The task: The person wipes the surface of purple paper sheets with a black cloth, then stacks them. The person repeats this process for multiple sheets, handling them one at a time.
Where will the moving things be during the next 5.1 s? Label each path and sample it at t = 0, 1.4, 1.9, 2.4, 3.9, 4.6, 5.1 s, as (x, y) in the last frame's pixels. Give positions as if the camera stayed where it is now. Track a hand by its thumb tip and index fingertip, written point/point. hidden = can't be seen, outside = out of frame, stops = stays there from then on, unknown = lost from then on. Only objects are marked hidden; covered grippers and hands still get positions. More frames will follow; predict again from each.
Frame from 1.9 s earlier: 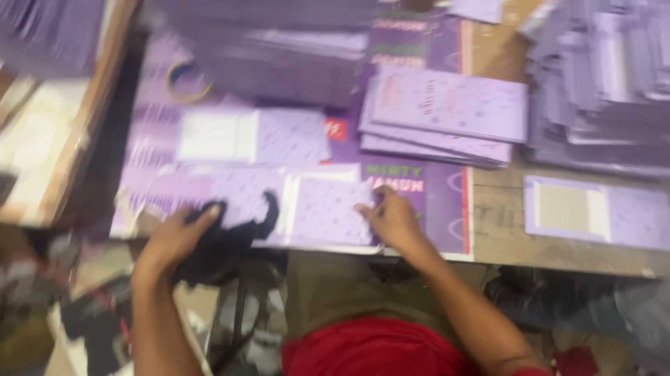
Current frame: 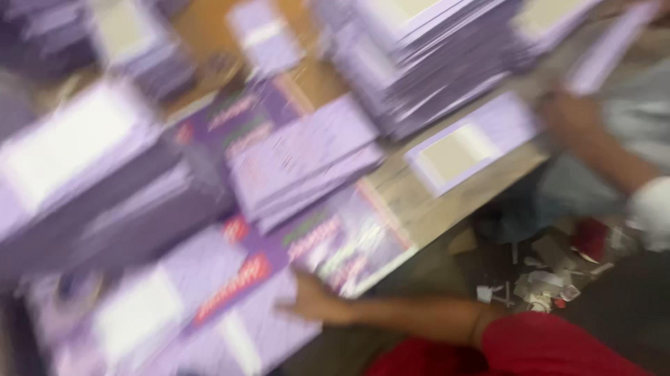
purple dotted paper sheet: (304, 149) (304, 149) (304, 149) (269, 161) (283, 161) (281, 158) (280, 143)
right hand: (269, 304)/(278, 258) (250, 315)/(268, 285) (294, 169)/(334, 131) (299, 160)/(335, 138) (335, 133)/(350, 141) (334, 123)/(354, 132) (326, 120)/(326, 120)

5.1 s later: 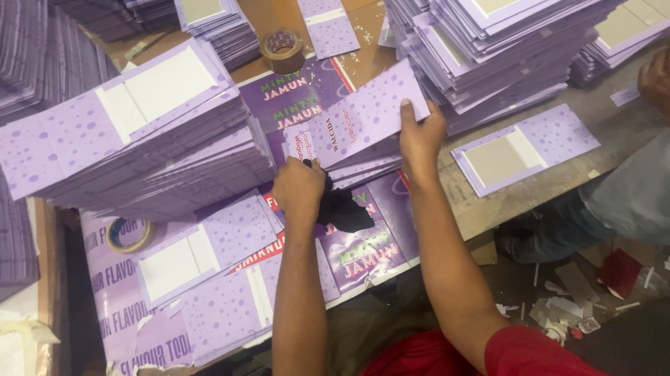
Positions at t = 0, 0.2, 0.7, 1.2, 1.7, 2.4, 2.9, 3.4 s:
black cloth: (341, 208) (338, 206) (312, 250) outside outside (248, 310) (151, 350) (227, 325)
purple dotted paper sheet: (356, 117) (351, 109) (351, 197) (313, 293) (235, 306) (225, 304) (249, 296) (253, 305)
left hand: (316, 160)/(298, 169) (314, 160)/(292, 163) (274, 215)/(287, 194) (228, 343)/(221, 324) (195, 372)/(202, 366) (295, 284)/(281, 266) (200, 305)/(187, 303) (253, 295)/(243, 293)
right hand: (407, 101)/(406, 102) (404, 104)/(394, 111) (420, 225)/(436, 223) (397, 260)/(405, 251) (295, 273)/(287, 264) (309, 268)/(304, 269) (302, 264)/(304, 271) (312, 267)/(318, 275)

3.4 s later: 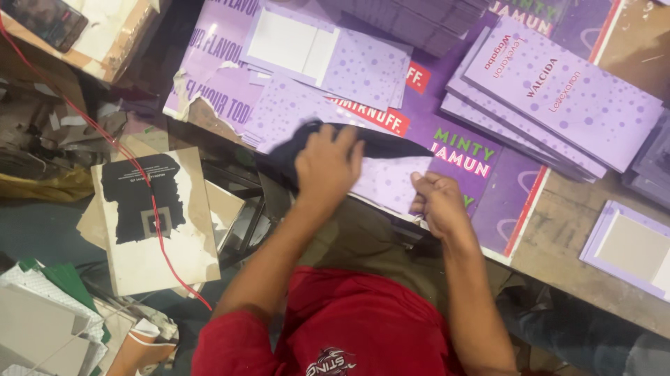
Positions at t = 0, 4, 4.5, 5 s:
black cloth: (325, 148) hidden (477, 146) (495, 136)
purple dotted paper sheet: (340, 151) (398, 163) stops
purple dotted paper sheet: (563, 92) (563, 92) (520, 81) (521, 76)
left hand: (365, 147)/(359, 136) (424, 150)/(406, 126) (537, 103)/(502, 72) (569, 107)/(511, 46)
right hand: (415, 173)/(411, 183) (574, 132)/(653, 150) (564, 139)/(623, 150) (569, 143)/(606, 144)

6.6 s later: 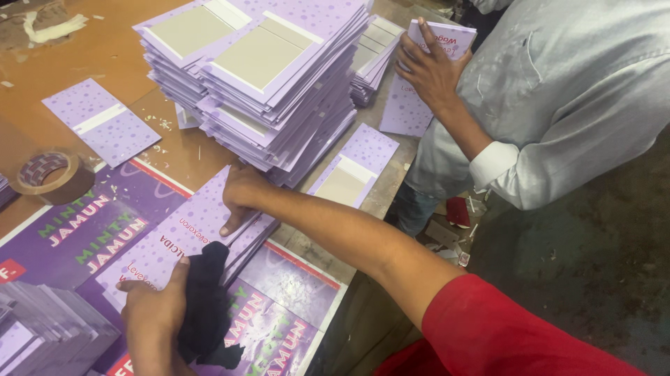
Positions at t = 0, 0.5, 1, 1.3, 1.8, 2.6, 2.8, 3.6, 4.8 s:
black cloth: (206, 306) (209, 306) (201, 311) (209, 303) (192, 364) outside outside outside outside
purple dotted paper sheet: (173, 240) (174, 240) (173, 236) (180, 235) (136, 321) outside outside outside outside
left hand: (187, 263)/(113, 289) (185, 265)/(113, 292) (180, 265)/(108, 289) (183, 265)/(118, 286) (127, 303)/(130, 285) outside outside outside outside
right hand: (225, 239)/(252, 207) (225, 238)/(243, 166) (232, 237)/(254, 174) (221, 211)/(225, 203) (219, 337)/(184, 346) (242, 353)/(201, 336) outside/(180, 369) outside outside

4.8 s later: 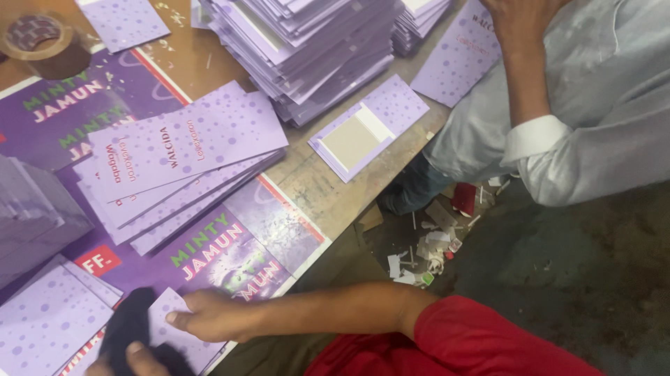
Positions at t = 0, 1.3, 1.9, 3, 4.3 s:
black cloth: (134, 332) outside outside outside (260, 238)
purple dotted paper sheet: (157, 334) outside outside outside outside
purple dotted paper sheet: (188, 146) (188, 146) (188, 146) (170, 154) (314, 243)
left hand: (156, 347)/(139, 349) outside outside outside (284, 234)/(252, 220)
right hand: (173, 320)/(177, 324) (177, 326)/(171, 298) (176, 361)/(167, 306) (254, 145)/(238, 133) (352, 230)/(343, 221)

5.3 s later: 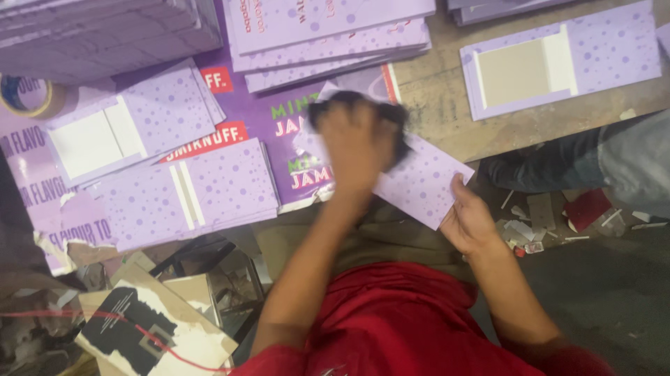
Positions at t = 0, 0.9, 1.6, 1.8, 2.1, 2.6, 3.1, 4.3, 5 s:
black cloth: (366, 125) (420, 173) (318, 255) (311, 254) (300, 267) (190, 305) (142, 308) (301, 121) (305, 125)
purple dotted paper sheet: (393, 162) (378, 153) (392, 197) (389, 200) (378, 204) (246, 202) (201, 191) stops
purple dotted paper sheet: (330, 19) (330, 19) (330, 19) (330, 19) (330, 19) (330, 19) (330, 19) outside outside
left hand: (392, 119)/(370, 105) (448, 195)/(454, 180) (316, 235)/(319, 209) (299, 216)/(306, 202) (291, 228)/(293, 215) (158, 282)/(155, 280) (120, 299)/(118, 303) (281, 29)/(243, 21) (285, 32)/(235, 20)
right hand: (458, 171)/(432, 163) (456, 183)/(437, 174) (469, 205)/(447, 197) (444, 217)/(445, 199) (433, 220)/(439, 200) (272, 184)/(269, 161) (240, 165)/(244, 136) (397, 3)/(430, 5) (395, 0)/outside

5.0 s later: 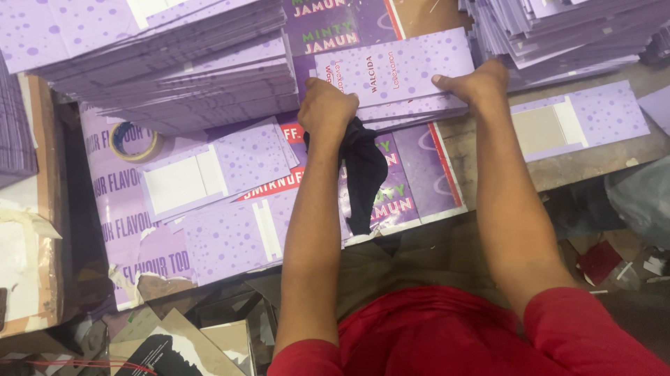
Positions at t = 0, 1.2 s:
black cloth: (362, 172) (352, 222)
purple dotted paper sheet: (394, 69) (398, 187)
left hand: (353, 100)/(313, 90) (344, 97)/(344, 84)
right hand: (436, 80)/(467, 75) (442, 231)/(451, 211)

